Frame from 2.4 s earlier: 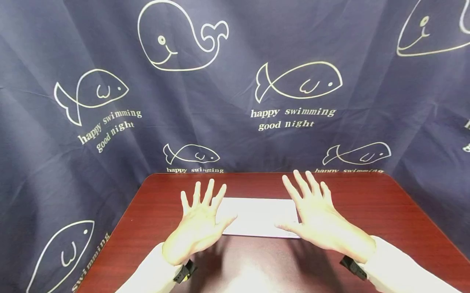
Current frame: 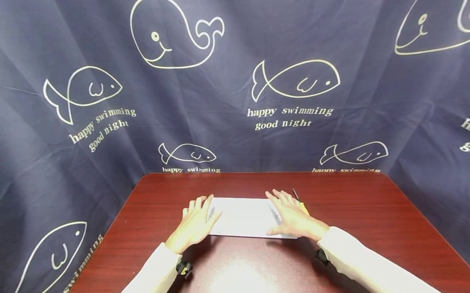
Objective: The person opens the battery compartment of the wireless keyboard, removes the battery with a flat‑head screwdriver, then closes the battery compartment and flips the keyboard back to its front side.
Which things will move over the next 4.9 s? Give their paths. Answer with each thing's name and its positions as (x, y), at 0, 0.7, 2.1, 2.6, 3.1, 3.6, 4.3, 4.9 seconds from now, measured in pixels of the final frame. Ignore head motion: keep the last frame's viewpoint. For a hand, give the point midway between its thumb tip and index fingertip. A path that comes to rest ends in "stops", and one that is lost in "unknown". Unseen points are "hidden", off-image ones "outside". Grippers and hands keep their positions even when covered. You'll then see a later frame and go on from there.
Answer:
white wireless keyboard: (251, 217) (250, 217) (235, 200) (227, 195) (224, 195) (227, 196) (231, 196) (232, 195)
left hand: (221, 205) (217, 208) (203, 175) (205, 165) (213, 166) (219, 167) (224, 167) (226, 170)
right hand: (271, 214) (260, 220) (249, 209) (240, 208) (234, 209) (238, 208) (240, 203) (244, 191)

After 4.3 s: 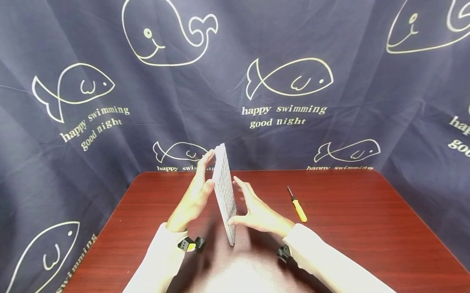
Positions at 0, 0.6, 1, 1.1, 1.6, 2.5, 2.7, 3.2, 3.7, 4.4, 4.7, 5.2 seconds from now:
white wireless keyboard: (225, 194) (226, 193) (227, 193) (228, 193) (231, 194) (238, 194) (240, 194) (247, 195) (254, 197) (256, 203) (252, 205) (246, 212)
left hand: (217, 165) (220, 168) (223, 170) (225, 171) (230, 177) (240, 191) (241, 196) (243, 205) (245, 210) (237, 214) (229, 219) (222, 221)
right hand: (235, 201) (238, 189) (238, 183) (238, 182) (239, 177) (247, 170) (251, 171) (262, 174) (276, 178) (288, 189) (287, 198) (282, 211)

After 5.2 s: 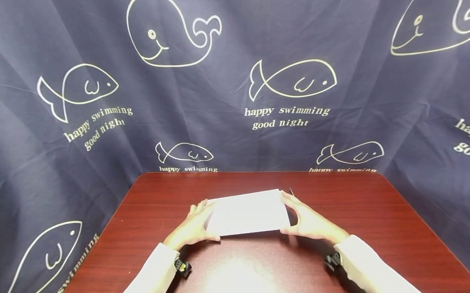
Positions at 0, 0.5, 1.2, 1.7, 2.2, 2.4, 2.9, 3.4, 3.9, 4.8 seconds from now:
yellow-handled screwdriver: (292, 191) (292, 191) (292, 191) (292, 191) (292, 191) (292, 191) (292, 191) hidden hidden (294, 201)
left hand: (223, 223) (225, 223) (218, 218) (214, 217) stops
right hand: (284, 214) (285, 222) (276, 210) (270, 199) (271, 200) (271, 201) (271, 202) (269, 196) (271, 193) (302, 203)

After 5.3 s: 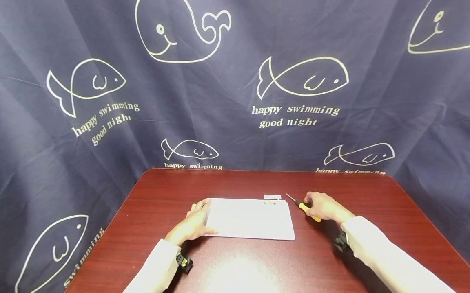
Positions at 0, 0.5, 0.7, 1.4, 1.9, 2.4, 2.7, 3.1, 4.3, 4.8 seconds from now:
yellow-handled screwdriver: (303, 207) (301, 190) (301, 187) (282, 189) (281, 189) (280, 189) (282, 189) (293, 189) (308, 194) (304, 207)
right hand: (313, 210) (310, 187) (308, 181) (289, 184) (286, 183) (281, 183) (284, 179) (304, 181) (321, 198) (310, 215)

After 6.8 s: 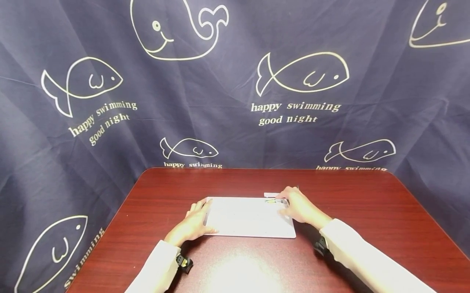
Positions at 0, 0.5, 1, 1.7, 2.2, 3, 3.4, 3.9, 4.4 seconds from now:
green and gold battery: (271, 200) (271, 200) (271, 200) (271, 200) (272, 201) (271, 201) (271, 200) (270, 189) (233, 185)
left hand: (219, 215) (219, 215) (220, 214) (273, 207) (278, 203) (276, 202) (277, 202) (275, 190) (239, 182)
right hand: (283, 208) (289, 218) stops

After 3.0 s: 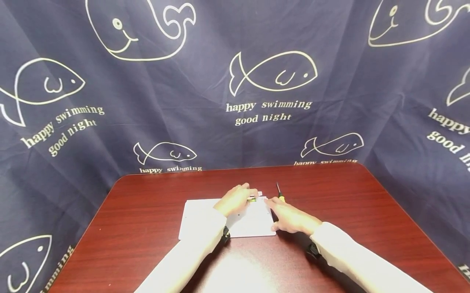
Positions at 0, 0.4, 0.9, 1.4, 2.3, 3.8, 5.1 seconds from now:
green and gold battery: (252, 199) (252, 199) (250, 188) (212, 188) (196, 193) stops
left hand: (257, 201) (257, 200) (255, 189) (219, 184) (200, 190) (192, 223) (193, 222)
right hand: (272, 215) (272, 215) (273, 215) (272, 215) (273, 215) (271, 214) (262, 193)

